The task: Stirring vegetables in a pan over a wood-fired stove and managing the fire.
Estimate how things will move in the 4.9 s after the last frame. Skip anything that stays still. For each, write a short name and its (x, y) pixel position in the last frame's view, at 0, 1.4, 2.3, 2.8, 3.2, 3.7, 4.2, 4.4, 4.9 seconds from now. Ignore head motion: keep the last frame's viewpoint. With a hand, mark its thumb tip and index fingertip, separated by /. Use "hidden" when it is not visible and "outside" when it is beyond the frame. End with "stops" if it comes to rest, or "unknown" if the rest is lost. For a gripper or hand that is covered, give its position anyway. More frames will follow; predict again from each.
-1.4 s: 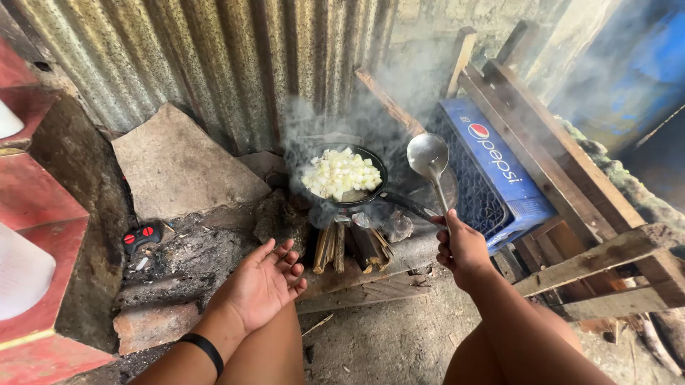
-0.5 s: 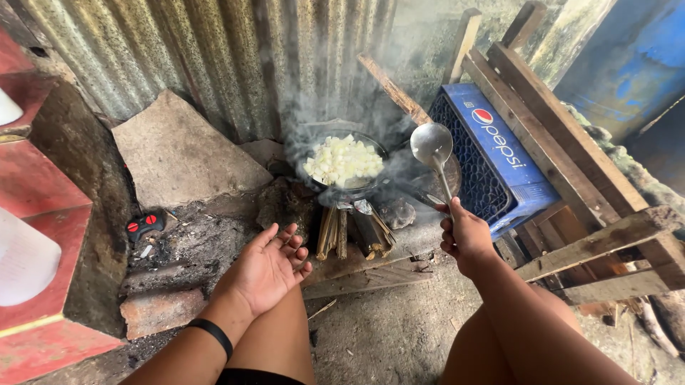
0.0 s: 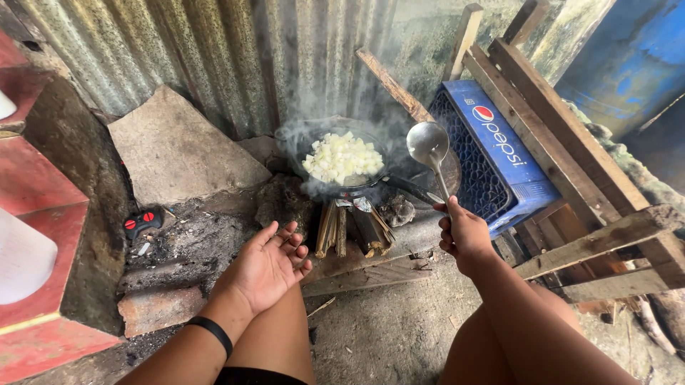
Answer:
left hand: (276, 223)/(290, 229) (290, 229)/(289, 240) (296, 230)/(285, 236) (288, 240)/(285, 231) (290, 236)/(285, 232) (287, 230)/(283, 230) (288, 228)/(282, 230) (288, 226)/(281, 232) (279, 222)/(275, 240)

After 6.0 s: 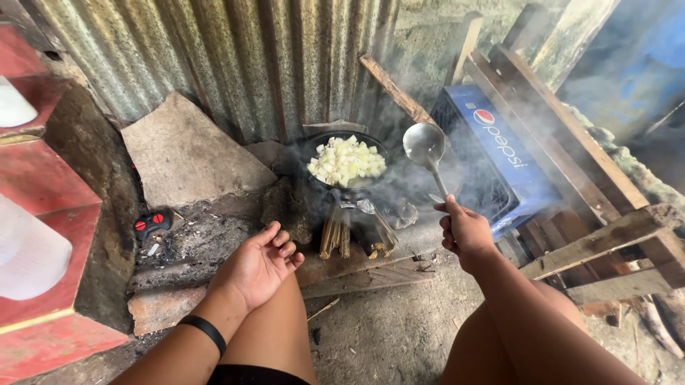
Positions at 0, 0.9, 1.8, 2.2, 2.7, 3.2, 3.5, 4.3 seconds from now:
metal ladle: (430, 159) (426, 147) (415, 158) (419, 158) (422, 156) (415, 156) (416, 157) (410, 143)
left hand: (275, 222)/(271, 237) (261, 222)/(259, 243) (213, 188)/(219, 191) (247, 183)/(249, 193) (249, 187)/(249, 195) (256, 184)/(257, 197) (256, 185)/(257, 198) (241, 181)/(253, 197)
right hand: (449, 198)/(435, 209) (447, 187)/(432, 201) (435, 198)/(421, 209) (438, 198)/(424, 211) (441, 197)/(427, 208) (435, 197)/(421, 209) (434, 195)/(421, 208) (427, 184)/(417, 189)

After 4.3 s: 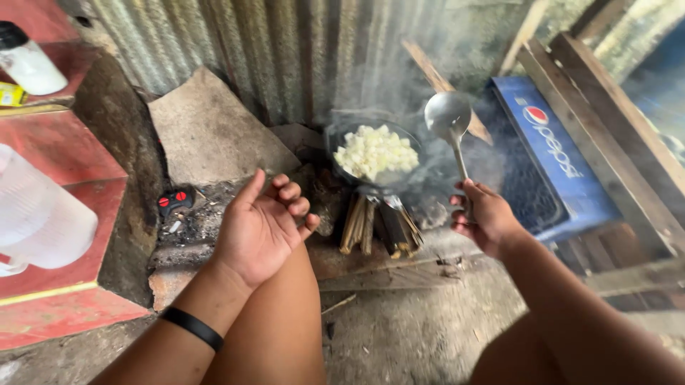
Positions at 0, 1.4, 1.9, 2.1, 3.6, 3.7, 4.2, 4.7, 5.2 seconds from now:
metal ladle: (454, 134) (391, 134) (404, 151) (418, 150) (390, 134) (391, 135) (405, 156) (388, 139) (370, 157)
left hand: (261, 169)/(273, 189) (259, 154)/(296, 163) (253, 153)/(291, 165) (253, 152)/(291, 164) (256, 148)/(295, 158) stops
right hand: (469, 182)/(456, 187) (411, 135)/(407, 131) (454, 150)/(450, 146) (466, 149)/(466, 146) (418, 133)/(419, 131) (420, 130)/(419, 128) (438, 147)/(440, 147) (423, 142)/(425, 143) (397, 156)/(413, 162)

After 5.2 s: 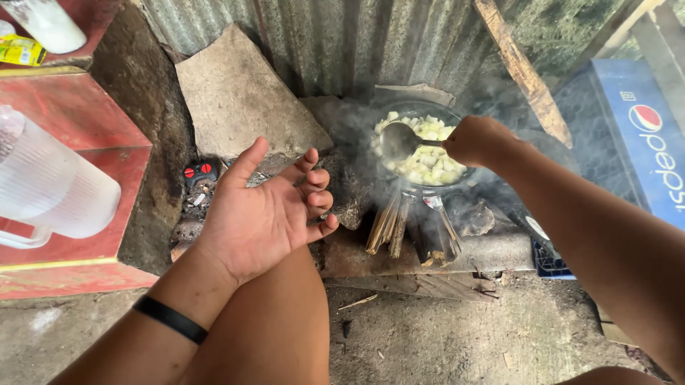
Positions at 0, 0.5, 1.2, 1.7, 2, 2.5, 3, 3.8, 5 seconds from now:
metal ladle: (410, 141) (473, 118) (446, 126) (475, 146) (465, 158) (461, 137) (461, 150) (473, 149) (446, 108)
left hand: (262, 138)/(309, 159) (254, 137)/(301, 158) (254, 140)/(299, 161) (249, 136)/(297, 159) (249, 136)/(297, 159) (250, 135)/(299, 160) (248, 138)/(293, 161) (246, 140)/(292, 160) (241, 139)/(288, 161)
right hand: (444, 143)/(461, 152) (526, 158)/(528, 147) (498, 148)/(496, 144) (545, 132)/(544, 130) (509, 154)/(513, 150) (524, 140)/(526, 141) (513, 152)/(516, 152) (503, 157)/(496, 166) (489, 125)/(487, 124)

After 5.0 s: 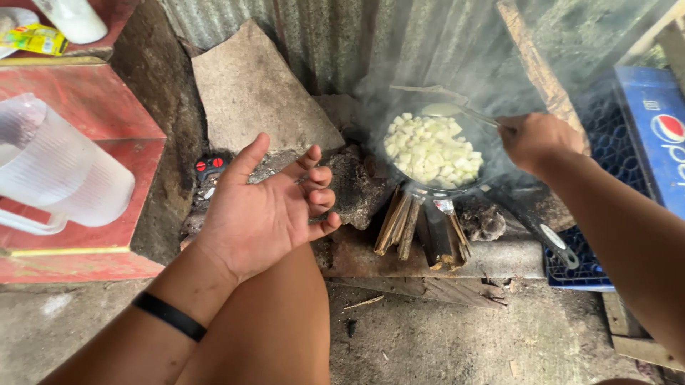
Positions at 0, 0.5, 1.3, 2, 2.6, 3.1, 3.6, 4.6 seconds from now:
metal ladle: (460, 112) (462, 136) (429, 110) (469, 128) (447, 150) (456, 135) (483, 133) (481, 123)
right hand: (503, 130)/(501, 129) (510, 144)/(507, 146) (457, 106)/(453, 102) (534, 122)/(529, 116) (491, 153)/(498, 160) (492, 150)/(499, 157) (524, 143)/(526, 154) (501, 166)/(513, 187)

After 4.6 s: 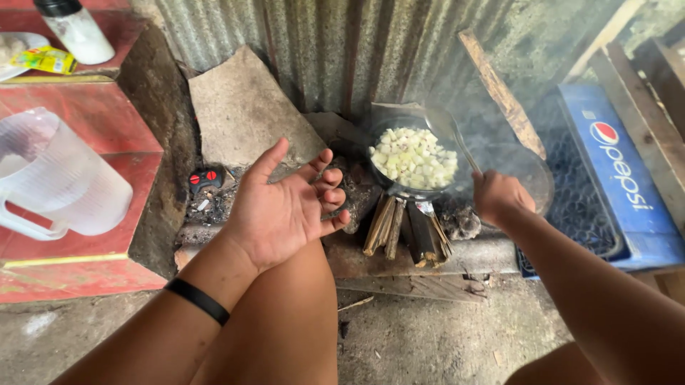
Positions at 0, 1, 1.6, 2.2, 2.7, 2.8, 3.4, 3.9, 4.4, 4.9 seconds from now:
metal ladle: (453, 135) (481, 180) (511, 175) (502, 176) (504, 170) (505, 172) (504, 172) (499, 176) stops
left hand: (284, 140)/(324, 157) (285, 154)/(314, 173) (282, 156)/(311, 176) (283, 158)/(312, 176) (281, 158)/(312, 177) (282, 157)/(312, 177) (279, 156)/(310, 176) (280, 156)/(310, 176) stops
right hand: (472, 170)/(483, 189) (504, 234)/(507, 261) (517, 230)/(515, 255) (509, 230)/(503, 251) (510, 227)/(504, 251) (510, 227)/(504, 249) (509, 227)/(502, 247) (505, 230)/(496, 244) (501, 233)/(495, 250) (500, 234)/(492, 252)

